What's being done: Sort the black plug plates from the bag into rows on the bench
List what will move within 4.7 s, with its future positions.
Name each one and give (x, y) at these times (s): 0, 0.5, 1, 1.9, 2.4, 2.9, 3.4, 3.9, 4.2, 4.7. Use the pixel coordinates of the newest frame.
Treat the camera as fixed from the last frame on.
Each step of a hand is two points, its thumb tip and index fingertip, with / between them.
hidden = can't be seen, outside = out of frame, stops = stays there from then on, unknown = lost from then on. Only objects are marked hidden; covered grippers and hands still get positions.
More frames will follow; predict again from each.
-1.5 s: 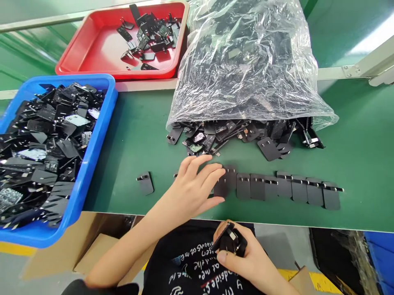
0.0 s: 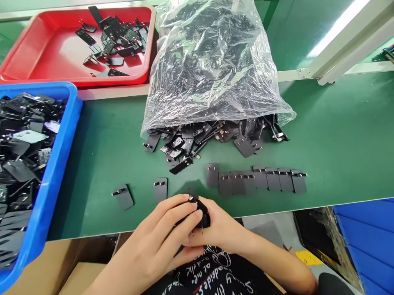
bunch of black plug plates: (197, 215) (215, 220) (228, 244) (249, 239) (253, 247) (263, 234) (239, 253) (233, 263) (215, 253) (229, 206)
left hand: (195, 237)/(199, 217) (221, 284)/(230, 237) (219, 210)/(230, 183) unknown
right hand: (176, 250)/(182, 220) (199, 264)/(197, 228) (221, 288)/(213, 250) (246, 272)/(238, 248) (251, 284)/(240, 259) (263, 261)/(250, 243) (235, 283)/(225, 247) outside/(218, 248) (197, 282)/(212, 263) (214, 227)/(218, 214)

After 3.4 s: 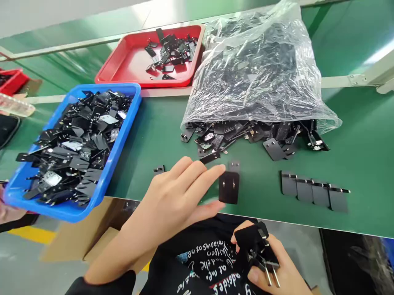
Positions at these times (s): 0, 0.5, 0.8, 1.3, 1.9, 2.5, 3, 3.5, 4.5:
bunch of black plug plates: (255, 247) (249, 254) (234, 236) (252, 198) (267, 267) outside outside (294, 168) (279, 181)
black plug plate: (289, 184) (289, 184) (289, 184) (289, 184) (289, 184) (289, 184) (285, 177) (232, 176) (206, 182)
left hand: (218, 193)/(220, 170) (209, 222)/(215, 201) (198, 222)/(209, 208) (216, 188)/(218, 188) (207, 221)/(209, 216) (265, 231)/(275, 239) (273, 183)/(276, 171) (222, 186)/(225, 175) (173, 188)/(196, 174)
right hand: (249, 272)/(241, 240) (229, 274)/(234, 238) (215, 254)/(230, 243) (235, 212)/(240, 204) (257, 294)/(252, 257) outside outside/(380, 166) (300, 160)/(290, 159) (285, 175)/(277, 170)

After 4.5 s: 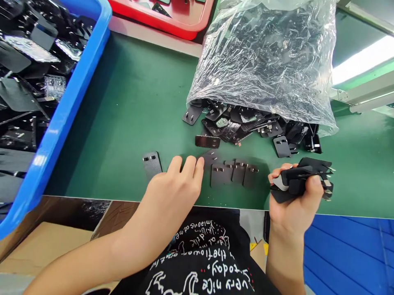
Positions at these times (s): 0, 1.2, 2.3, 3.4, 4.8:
bunch of black plug plates: (302, 180) outside hidden hidden hidden
black plug plate: (209, 159) hidden (186, 167) hidden (200, 175)
black plug plate: (228, 172) hidden hidden hidden (242, 166)
right hand: (316, 176)/(295, 169) outside (214, 183)/(224, 163) (222, 201)/(233, 165) (228, 202)/(235, 175)

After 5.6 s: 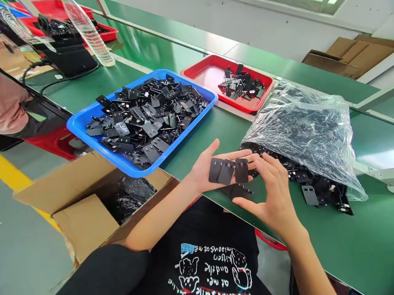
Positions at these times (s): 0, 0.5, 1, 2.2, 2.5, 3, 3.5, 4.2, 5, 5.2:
black plug plate: (215, 170) (224, 176) (219, 161) (246, 217) (262, 241) (259, 242) (257, 239) (227, 209) (247, 193) (255, 211)
black plug plate: (226, 172) (237, 178) (233, 162) (263, 220) (280, 251) (277, 251) (274, 248) (241, 211) (263, 196) (272, 217)
black plug plate: (241, 170) (244, 169) (247, 167) (286, 223) (303, 259) (299, 258) (294, 256) (260, 176) hidden hidden
left hand: (221, 141)/(253, 152) (230, 148)/(259, 159) (224, 129)/(259, 144) (254, 178)/(296, 199) (270, 202)/(318, 237) (265, 201)/(312, 236) (264, 200)/(310, 231) (233, 176)/(263, 190) (253, 159)/(294, 171) (262, 172)/(305, 190)
right hand: (235, 195)/(252, 163) (239, 187)/(237, 170) (243, 179)/(255, 150) (281, 242)/(308, 206) (294, 281)/(316, 245) (288, 276)/(305, 235) (287, 269)/(304, 234) (258, 182)/(258, 161) unknown

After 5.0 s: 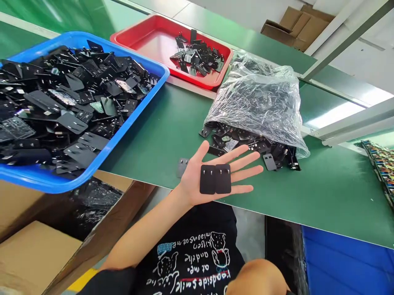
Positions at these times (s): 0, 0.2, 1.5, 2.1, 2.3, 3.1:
black plug plate: (207, 179) (216, 197) (217, 229) (210, 220) (207, 204) (199, 189)
black plug plate: (223, 179) (233, 197) hidden (221, 220) (218, 208) (213, 187)
left hand: (210, 143)/(248, 147) (219, 154)/(259, 163) (220, 189)/(251, 199) (208, 193)/(237, 205) (205, 183)/(233, 191) (192, 163)/(224, 173)

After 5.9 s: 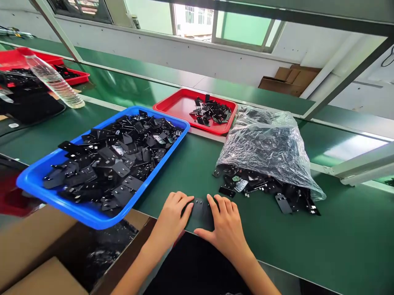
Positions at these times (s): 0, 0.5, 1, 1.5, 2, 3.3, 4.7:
black plug plate: (198, 213) (197, 220) (195, 227) (201, 228) (197, 221) (203, 170) (204, 167)
black plug plate: (198, 209) (202, 219) (207, 230) (217, 229) (210, 219) (214, 170) (213, 166)
black plug plate: (208, 213) hidden hidden hidden hidden (224, 172) (223, 169)
left hand: (194, 204)/(198, 199) (191, 226)/(195, 215) (191, 235)/(209, 251) (202, 211)/(212, 221) (208, 195)/(221, 203) (217, 149)/(239, 163) (216, 148)/(238, 160)
right hand: (194, 229)/(208, 196) (192, 235)/(202, 207) (195, 239)/(202, 214) (201, 240)/(204, 213) (205, 254)/(206, 208) (270, 215)/(260, 206) (267, 212)/(258, 207)

